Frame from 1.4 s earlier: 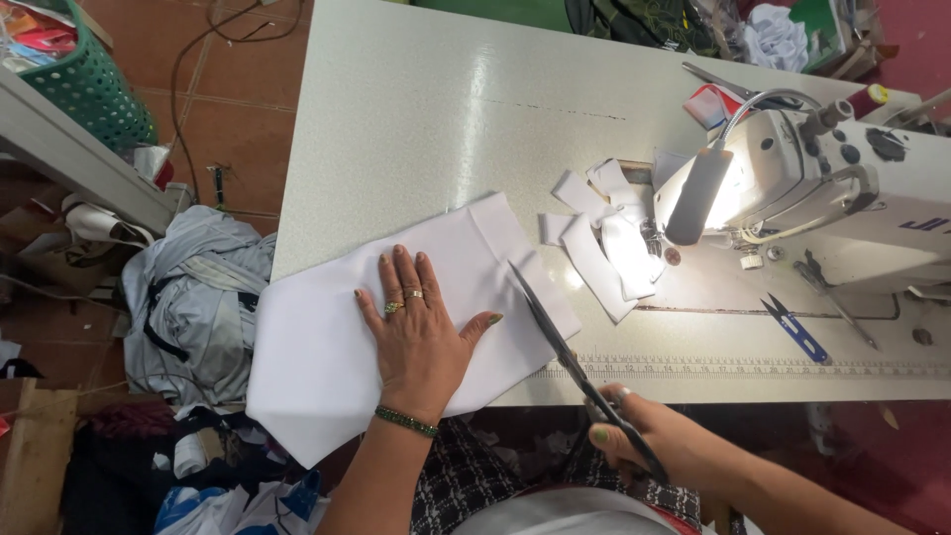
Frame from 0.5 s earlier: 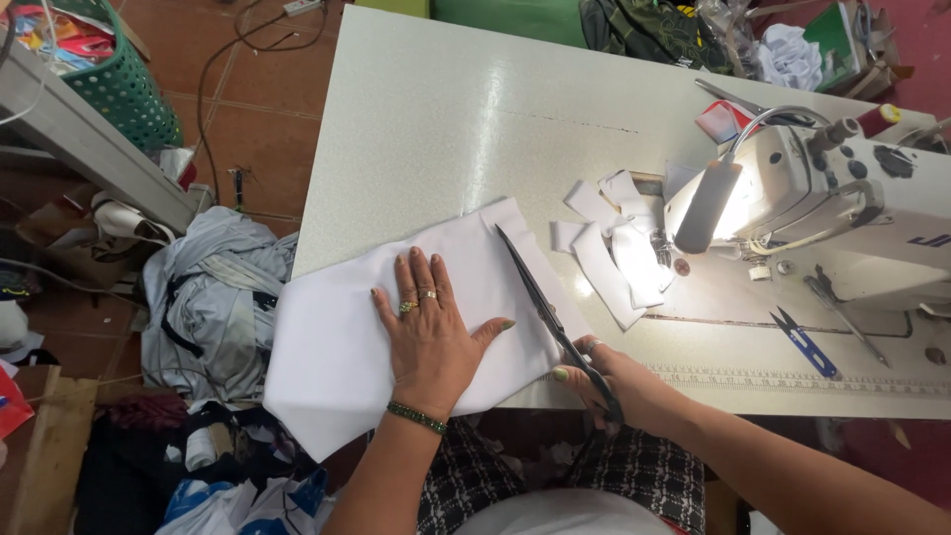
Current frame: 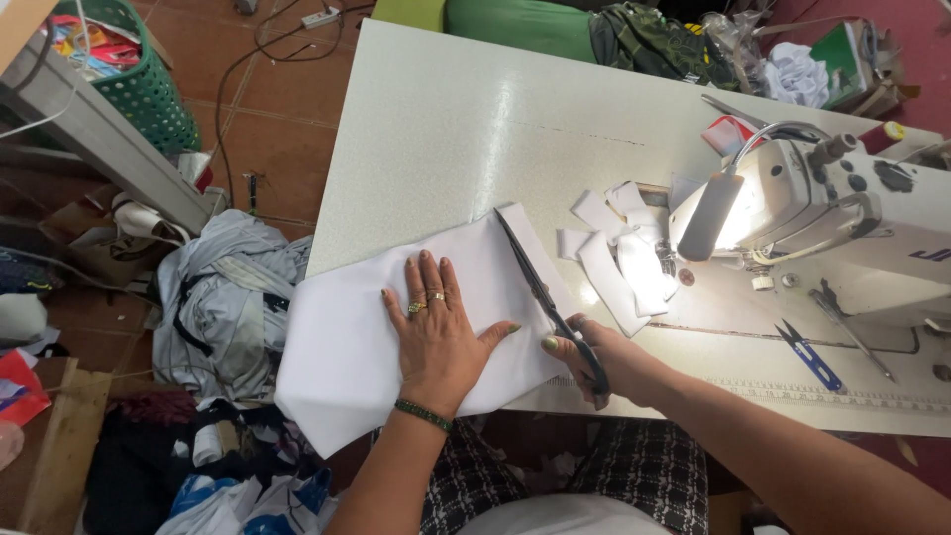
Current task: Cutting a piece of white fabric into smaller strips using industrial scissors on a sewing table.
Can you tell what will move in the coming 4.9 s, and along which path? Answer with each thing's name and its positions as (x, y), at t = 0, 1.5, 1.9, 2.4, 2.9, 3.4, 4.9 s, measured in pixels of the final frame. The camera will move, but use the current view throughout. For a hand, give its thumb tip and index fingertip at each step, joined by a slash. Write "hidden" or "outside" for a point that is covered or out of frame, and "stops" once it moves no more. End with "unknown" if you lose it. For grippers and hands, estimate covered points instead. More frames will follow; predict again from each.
large black scissors: (553, 312) (608, 393) (617, 390) (598, 391) (696, 448) (624, 423) (589, 353)
large folded white fabric: (413, 327) (467, 332) (467, 332) (472, 335) (472, 329) (481, 321) (452, 319)
pile of white fabric scraps: (615, 250) (629, 285) (649, 286) (623, 225) stops
left hand: (516, 326)/(443, 263) (582, 273)/(593, 271) (590, 266)/(616, 253) (424, 301)/(365, 254) (472, 302)/(404, 253) (488, 318)/(416, 269) (494, 326)/(418, 269)
right hand: (541, 338)/(556, 347) (633, 418)/(637, 460) (642, 416)/(645, 456) (623, 417)/(640, 458) outside/(703, 486) (667, 522)/(638, 459) (607, 403)/(606, 377)

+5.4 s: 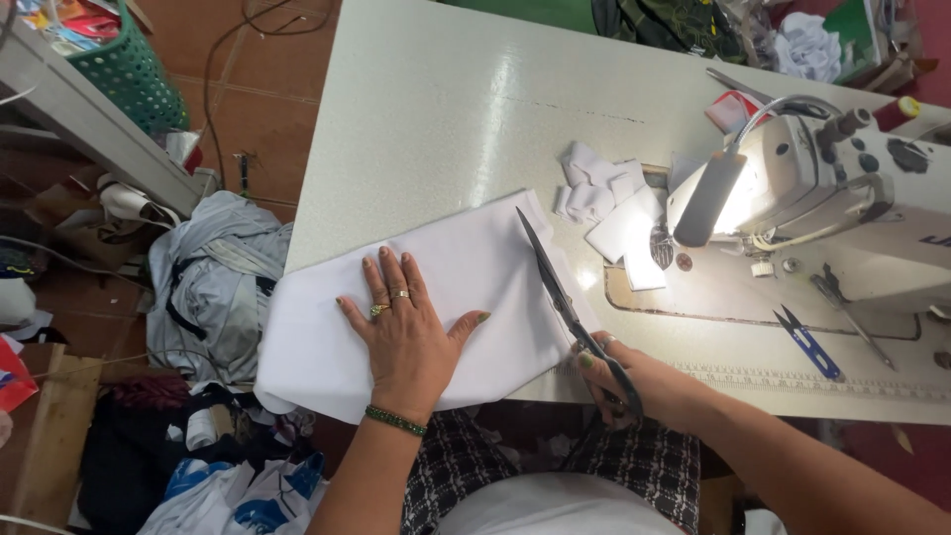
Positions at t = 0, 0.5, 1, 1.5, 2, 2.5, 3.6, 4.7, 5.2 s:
large black scissors: (569, 312) (554, 284) (551, 266) (627, 355) (664, 371) (637, 356) (688, 346) (691, 341) (691, 336)
large folded white fabric: (419, 309) (417, 316) (421, 321) (436, 329) (454, 327) (427, 335) (431, 297) (524, 285) (537, 285)
left hand: (484, 314)/(404, 257) (483, 313)/(403, 258) (484, 314)/(404, 259) (479, 312)/(400, 252) (522, 284)/(448, 222) (538, 252)/(482, 186) (191, 397)/(190, 357) (529, 346)/(539, 301) (580, 334)/(584, 302)
right hand: (571, 350)/(573, 364) (557, 321)/(563, 344) (556, 296)/(566, 331) (668, 397)/(616, 397) (710, 408)/(645, 405) (663, 362)/(625, 382) (697, 395)/(690, 385) (689, 397)/(697, 377) (693, 396)/(700, 374)

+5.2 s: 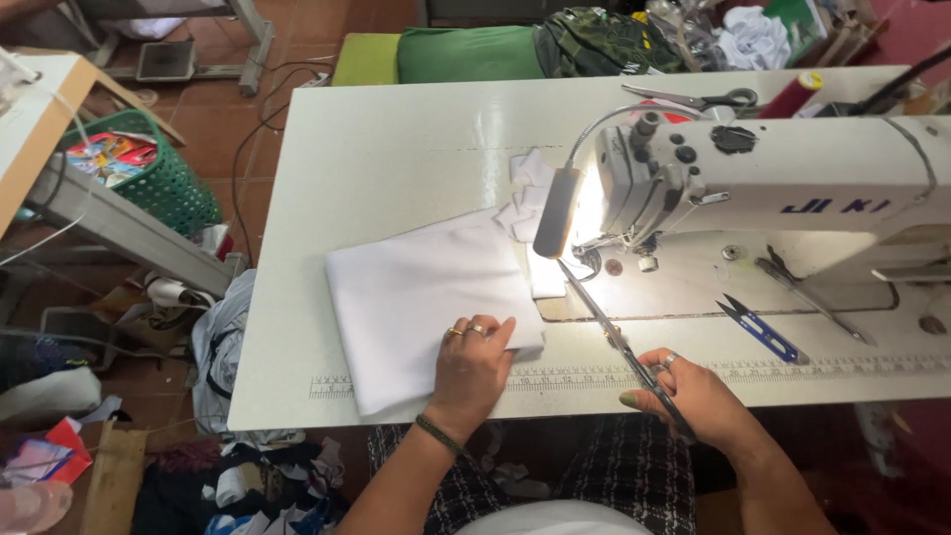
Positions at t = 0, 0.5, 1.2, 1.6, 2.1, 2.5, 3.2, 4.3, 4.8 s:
large folded white fabric: (428, 309) (430, 308) (423, 344) (488, 453) (443, 336) (426, 335) (396, 322) (394, 332) (398, 351)
left hand: (514, 350)/(511, 319) (527, 375)/(514, 335) (437, 420)/(458, 389) (461, 412)/(474, 398) (404, 300)/(369, 261) (322, 316)/(321, 309) (460, 316)/(432, 268) (469, 396)/(466, 398) (472, 375)/(436, 314)

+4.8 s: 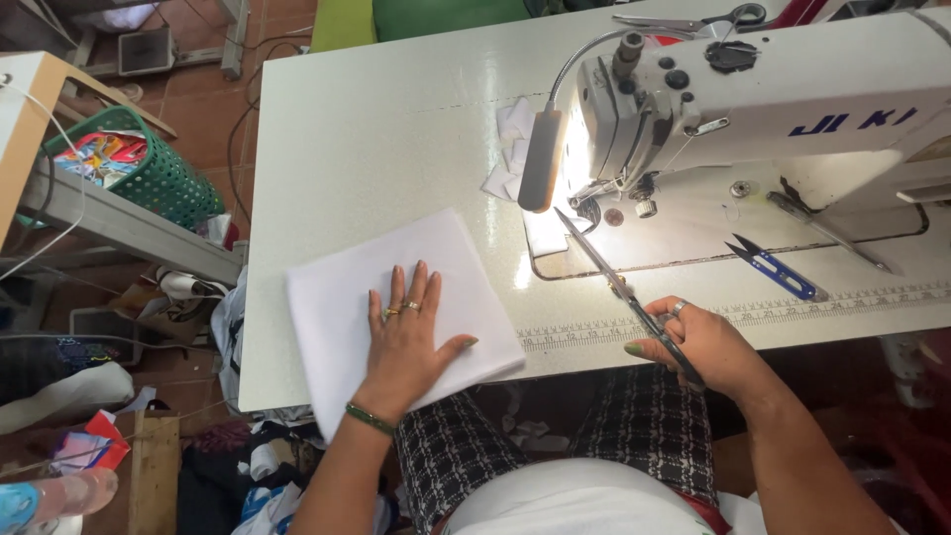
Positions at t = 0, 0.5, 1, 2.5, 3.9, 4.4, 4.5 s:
large black scissors: (623, 290) (623, 285) (625, 284) (581, 375) (544, 336) (534, 329) (522, 316)
large folded white fabric: (401, 320) (413, 316) (425, 314) (434, 305) (426, 309) stops
left hand: (478, 337)/(437, 279) (429, 217)/(430, 213) (441, 216)/(442, 215) (496, 338)/(416, 274) (506, 347)/(413, 279) stops
right hand: (627, 349)/(647, 327) (625, 345)/(647, 323) (628, 346)/(648, 321) (604, 473)/(598, 387) (555, 402)/(571, 367) (551, 385)/(563, 377) (529, 367)/(548, 351)

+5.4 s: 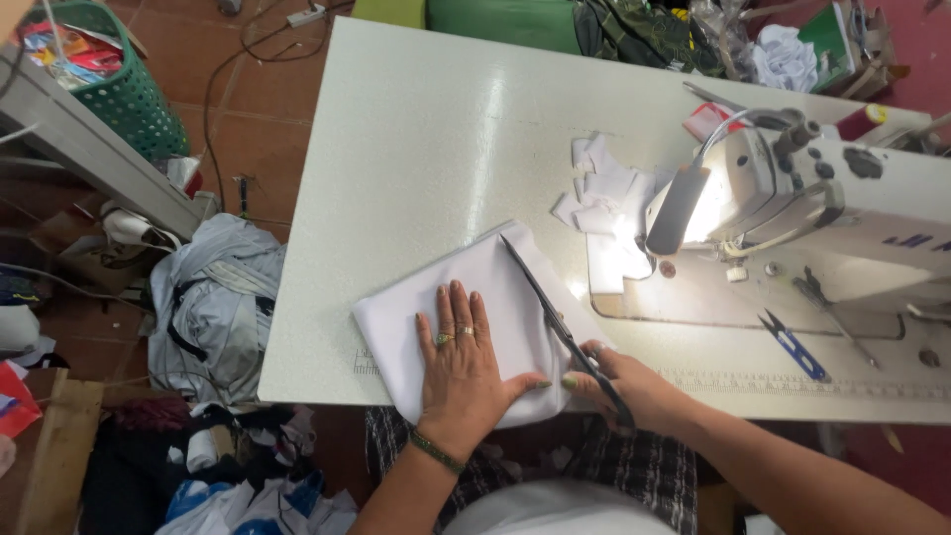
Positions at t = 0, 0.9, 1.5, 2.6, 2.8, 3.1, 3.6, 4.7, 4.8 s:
large black scissors: (560, 327) (547, 290) (637, 375) (667, 432) (656, 433) (597, 406) (601, 405) (558, 350) (557, 349)
large folded white fabric: (475, 324) (473, 321) (403, 302) (468, 312) (469, 313) (469, 315) (471, 316) (462, 315) (461, 315)
left hand: (548, 378)/(473, 291) (544, 364)/(471, 283) (534, 275)/(498, 213) (514, 323)/(445, 260) (506, 339)/(438, 271) (512, 345)/(439, 276) stops
right hand: (564, 379)/(571, 374) (545, 343)/(562, 316) (690, 449)/(643, 423) (757, 520)/(685, 488) (728, 519)/(666, 478) (636, 497)/(611, 430) (625, 478)/(614, 456) (575, 408)/(573, 401) (575, 409)/(572, 398)

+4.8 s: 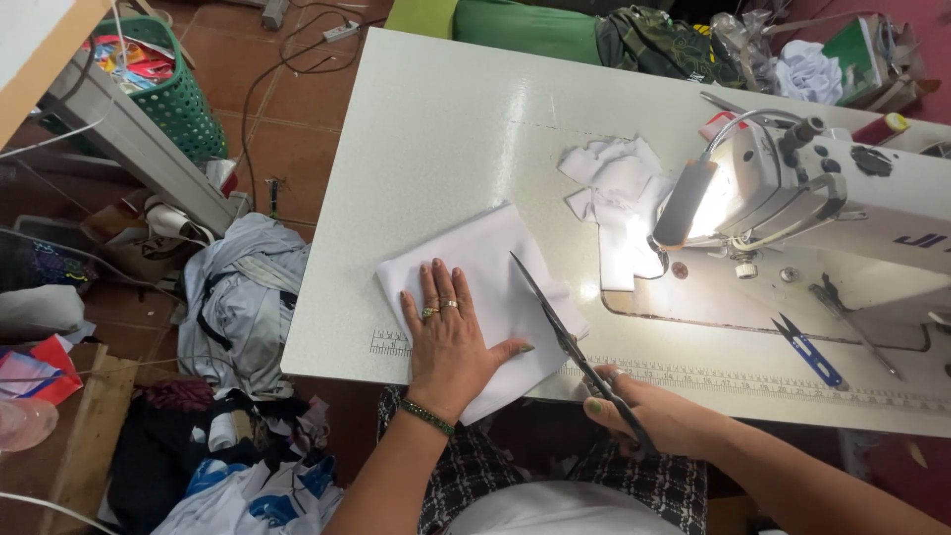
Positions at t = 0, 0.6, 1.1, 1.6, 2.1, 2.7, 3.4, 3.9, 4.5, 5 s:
large black scissors: (571, 346) (556, 322) (549, 310) (545, 302) (531, 283) (531, 287) (530, 279) (647, 342) (654, 349) (636, 350)
large folded white fabric: (478, 309) (477, 309) (474, 308) (473, 306) (471, 310) (471, 310) (475, 319) (436, 303) (430, 290) (460, 292)
white fabric strip: hidden hidden hidden hidden hidden hidden hidden (543, 278) (610, 157) hidden
left hand: (532, 341)/(454, 266) (531, 349)/(455, 271) (532, 348)/(455, 270) (530, 348)/(453, 271) (529, 347)/(452, 270) (530, 348)/(453, 270) (529, 349)/(453, 273) (509, 257)/(475, 212) (549, 215)/(529, 158) (519, 291)/(470, 233)
right hand: (587, 404)/(584, 396) (559, 368)/(569, 367) (547, 347)/(559, 359) (543, 342)/(557, 349) (531, 315)/(544, 328) (525, 327)/(543, 330) (525, 309)/(542, 309) (631, 410)/(666, 348) (641, 408)/(694, 346) (636, 399)/(680, 338)

